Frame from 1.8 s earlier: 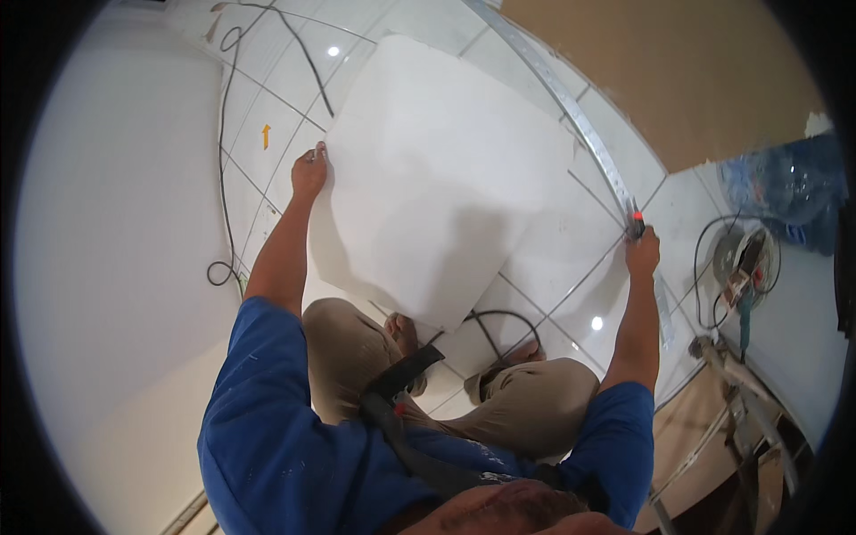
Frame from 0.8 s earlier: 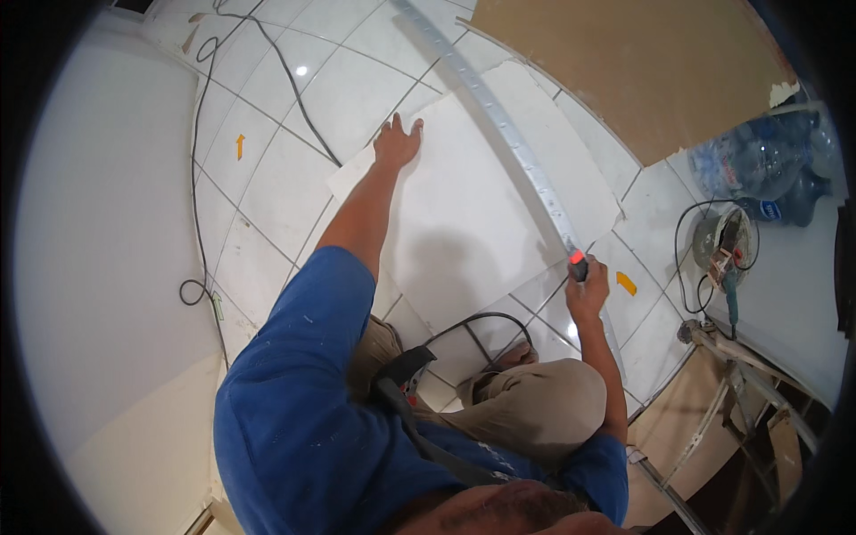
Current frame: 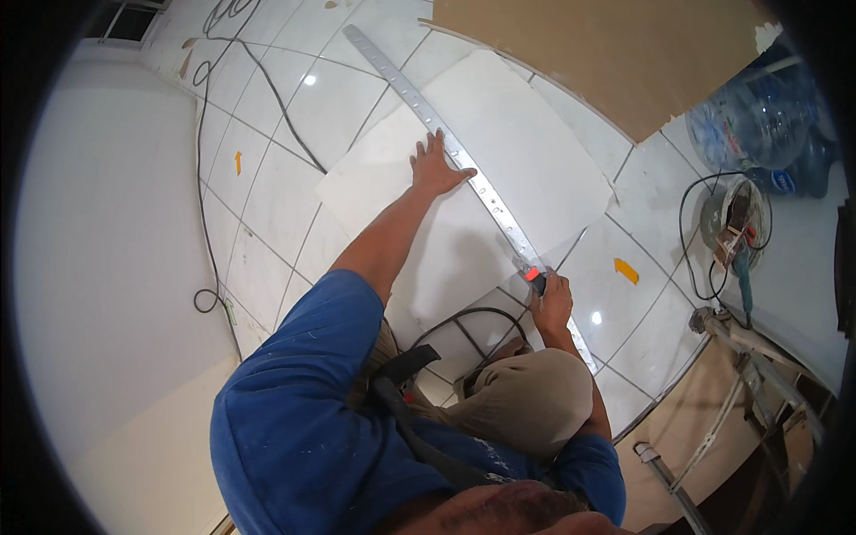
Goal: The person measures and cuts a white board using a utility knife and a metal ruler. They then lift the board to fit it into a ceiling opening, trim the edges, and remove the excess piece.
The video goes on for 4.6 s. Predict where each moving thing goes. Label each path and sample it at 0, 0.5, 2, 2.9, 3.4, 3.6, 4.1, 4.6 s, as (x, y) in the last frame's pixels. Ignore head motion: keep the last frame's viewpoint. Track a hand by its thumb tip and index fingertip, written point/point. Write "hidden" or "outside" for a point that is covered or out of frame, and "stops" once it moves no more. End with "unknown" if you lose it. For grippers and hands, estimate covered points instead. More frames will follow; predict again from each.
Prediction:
long metal ruler: (481, 187) (491, 191) (481, 175) (487, 179) (455, 154) stops
red and black utility knife: (534, 277) (533, 282) (541, 288) (539, 289) (538, 208) (471, 126) (432, 102) (513, 197)
right hand: (535, 293)/(547, 272) (536, 297)/(545, 276) (541, 302)/(553, 275) (539, 303)/(548, 281) (532, 221)/(539, 208) (478, 138)/(477, 119) (441, 110)/(435, 91) (529, 215)/(515, 188)

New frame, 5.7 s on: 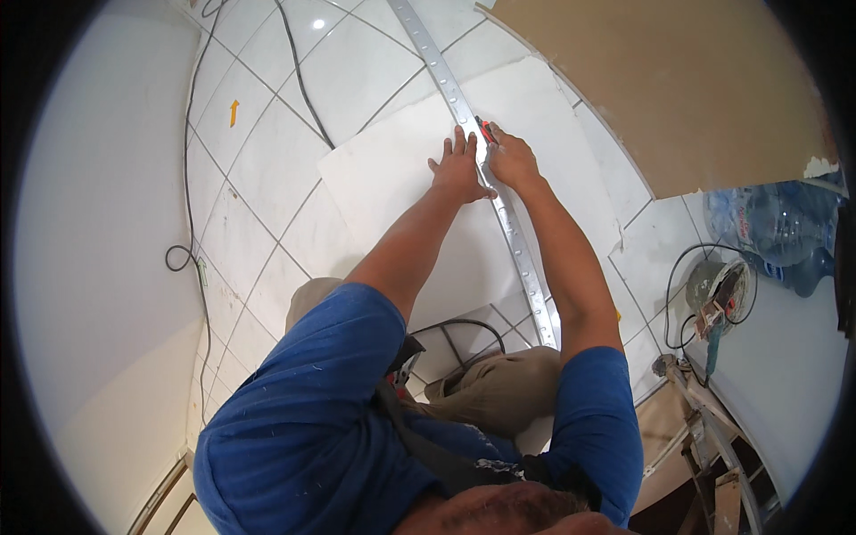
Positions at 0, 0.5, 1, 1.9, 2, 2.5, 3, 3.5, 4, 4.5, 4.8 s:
white gypsum board with brown backing: (471, 187) (471, 187) (471, 187) (447, 179) (436, 172) (400, 166) (376, 164) (448, 182) (515, 271) (555, 288) (567, 194)
long metal ruler: (487, 174) (487, 174) (490, 192) (584, 191) (583, 195) (548, 222) (553, 458) stops
red and black utility knife: (487, 132) (546, 291) (528, 284) (632, 278) (636, 276) (589, 277) (558, 271) (756, 322) (706, 389) (701, 400) (736, 342)
right hand: (493, 147)/(494, 127) (553, 313)/(552, 284) (528, 300)/(544, 285) (625, 297)/(642, 284) (630, 298)/(646, 283) (579, 291)/(593, 282) (558, 277)/(568, 265) (733, 339)/(766, 330) (686, 400)/(706, 391) (686, 418)/(701, 406) (713, 357)/(727, 346)

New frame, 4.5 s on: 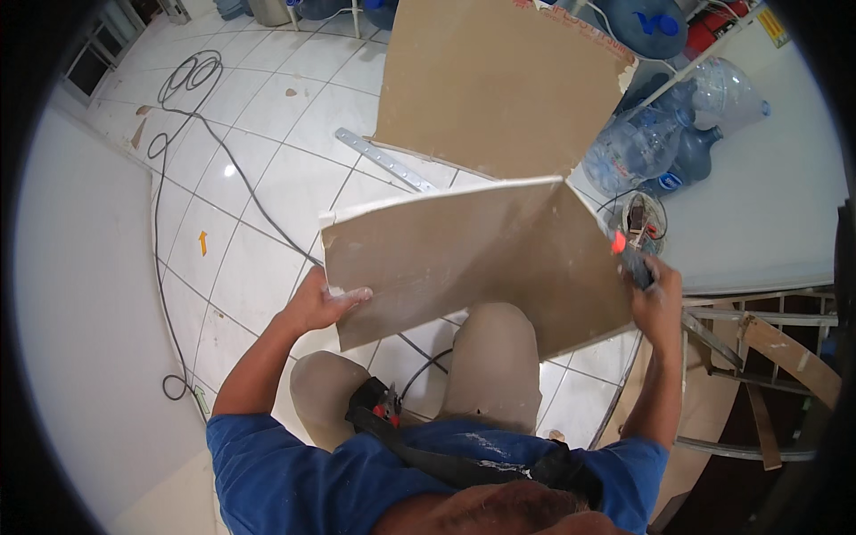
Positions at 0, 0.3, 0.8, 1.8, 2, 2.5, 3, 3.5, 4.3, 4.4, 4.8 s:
white gypsum board with brown backing: (488, 254) (467, 193) (515, 267) (426, 193) (420, 191) (442, 193) (449, 188) (438, 190) (370, 199) (369, 194) (370, 215)
narrow gypsum board offcut: hidden hidden hidden hidden hidden hidden hidden hidden (432, 238) (427, 237) (498, 212)
red and black utility knife: (627, 254) (612, 202) (660, 231) (554, 152) (478, 210) (461, 239) (460, 212) (508, 141) (498, 156) (461, 189) (525, 173)
left hand: (367, 300)/(361, 266) (353, 280)/(347, 258) (432, 356)/(459, 326) (346, 255)/(336, 212) (329, 278)/(322, 231) (381, 258)/(375, 202) (380, 259)/(393, 194) (385, 240)/(398, 179) (383, 235)/(342, 165) (380, 236)/(336, 165) (354, 196)/(328, 176)
right hand: (629, 272)/(632, 258) (604, 220)/(611, 211) (649, 239)/(655, 232) (590, 175)/(584, 139) (492, 229)/(497, 195) (457, 224)/(455, 224) (457, 193)/(458, 196) (502, 114)/(492, 116) (447, 190)/(480, 185) (411, 231)/(449, 211) (512, 207)/(528, 176)

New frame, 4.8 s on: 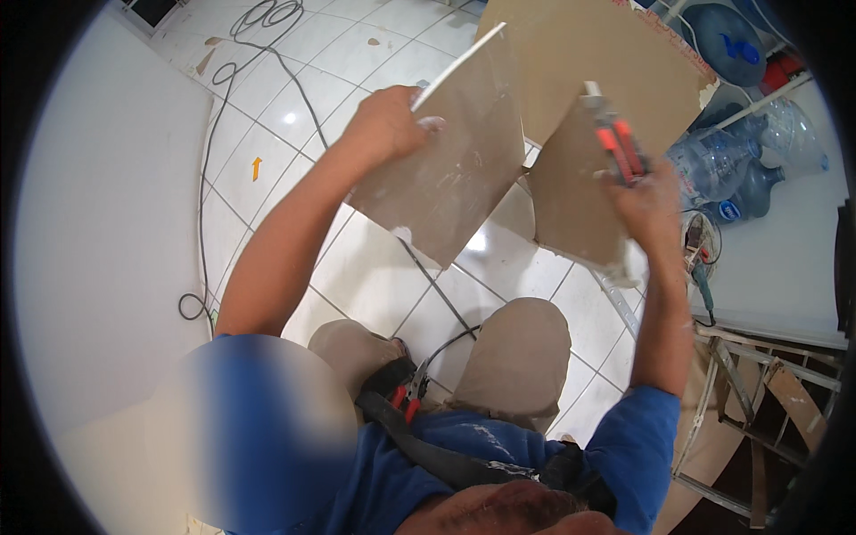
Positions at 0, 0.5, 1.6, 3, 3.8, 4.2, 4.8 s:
white gypsum board with brown backing: (452, 158) (412, 156) (387, 182) (463, 244) (512, 234) (513, 216) (502, 235)
narrow gypsum board offcut: (578, 187) (650, 177) (565, 129) (561, 156) stops
red and black utility knife: (619, 147) (782, 148) (647, 163) (573, 232) (526, 232) (525, 228) (538, 244)
left hand: (445, 128)/(419, 107) (362, 144)/(346, 135) (303, 215)/(289, 202) (383, 293)/(422, 257) (449, 308)/(487, 252) (447, 284)/(483, 234) (451, 316)/(485, 260)
right hand: (603, 176)/(621, 151) (745, 154)/(750, 157) (638, 165)/(649, 161) (570, 243)/(569, 237) (529, 255)/(535, 234) (527, 250)/(530, 229) (523, 260)/(531, 243)

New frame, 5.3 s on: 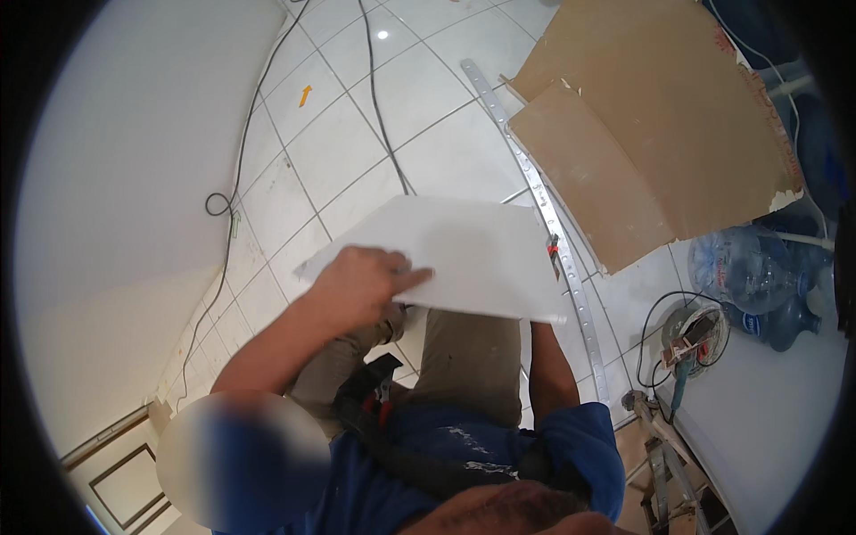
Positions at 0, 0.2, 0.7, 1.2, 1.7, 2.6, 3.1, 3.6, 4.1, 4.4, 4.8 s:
white gypsum board with brown backing: (448, 254) (458, 225) (458, 185) (459, 183) (465, 180) (462, 175) (463, 175) (466, 193) (467, 259) (459, 268) (453, 278)
red and black utility knife: (554, 251) (548, 258) (566, 267) (566, 248) (538, 216) (536, 213) (532, 211) (549, 239) (584, 221) (582, 218) (561, 280)
left hand: (391, 301)/(425, 270) (399, 235)/(417, 210) (426, 169)/(430, 144) (429, 173)/(427, 144) (427, 174)/(414, 145) (425, 167)/(411, 138) (423, 165)/(415, 137) (421, 185)/(413, 159) (409, 292)/(436, 268) (409, 302)/(442, 281) (397, 320)/(437, 298)
right hand: (531, 265)/(539, 261) (539, 266)/(536, 267) (558, 271)/(556, 274) (559, 250)/(558, 248) (531, 230)/(544, 216) (529, 229)/(543, 214) (525, 229)/(535, 217) (544, 246)/(544, 238) (576, 247)/(586, 218) (580, 244)/(581, 214) (557, 299)/(566, 287)

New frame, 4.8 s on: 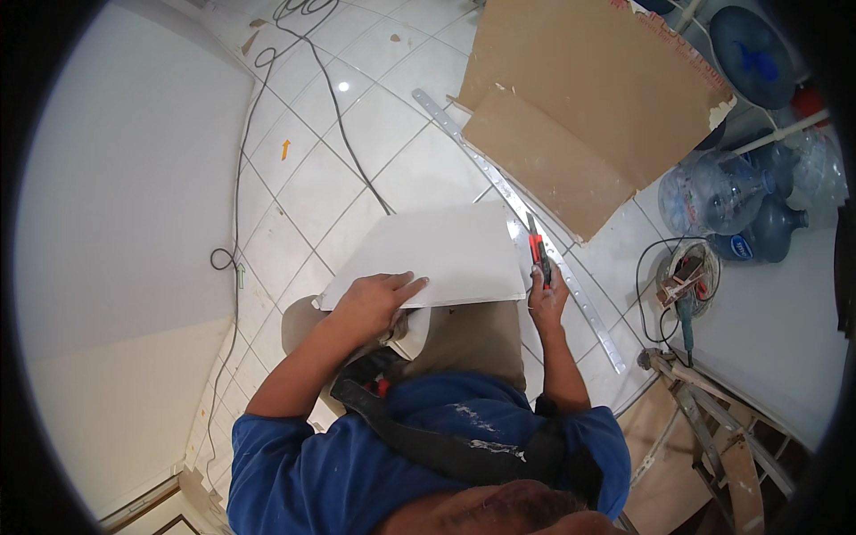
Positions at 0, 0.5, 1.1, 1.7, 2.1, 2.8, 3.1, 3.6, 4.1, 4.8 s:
white gypsum board with brown backing: (435, 257) (439, 254) (440, 256) (442, 253) (422, 192) (451, 125) (457, 142) (451, 141) (436, 163) (460, 217)
red and black utility knife: (538, 250) (513, 252) (502, 247) (501, 243) (530, 245) (626, 176) (666, 104) (655, 132) (577, 202) (571, 189)
left hand: (394, 304)/(424, 276) (366, 293)/(406, 265) (369, 298)/(410, 271) (373, 296)/(411, 267) (368, 214)/(366, 197) (355, 164)/(354, 156) (348, 192)/(349, 182) (351, 215)/(353, 201) (367, 207)/(369, 186) (401, 243)/(407, 212)
right hand: (538, 268)/(544, 256) (511, 272)/(518, 251) (497, 259)/(506, 244) (496, 256)/(504, 243) (521, 253)/(523, 249) (611, 169)/(611, 170) (649, 99)/(649, 99) (640, 113)/(637, 113) (565, 195)/(564, 197) (566, 172)/(561, 174)

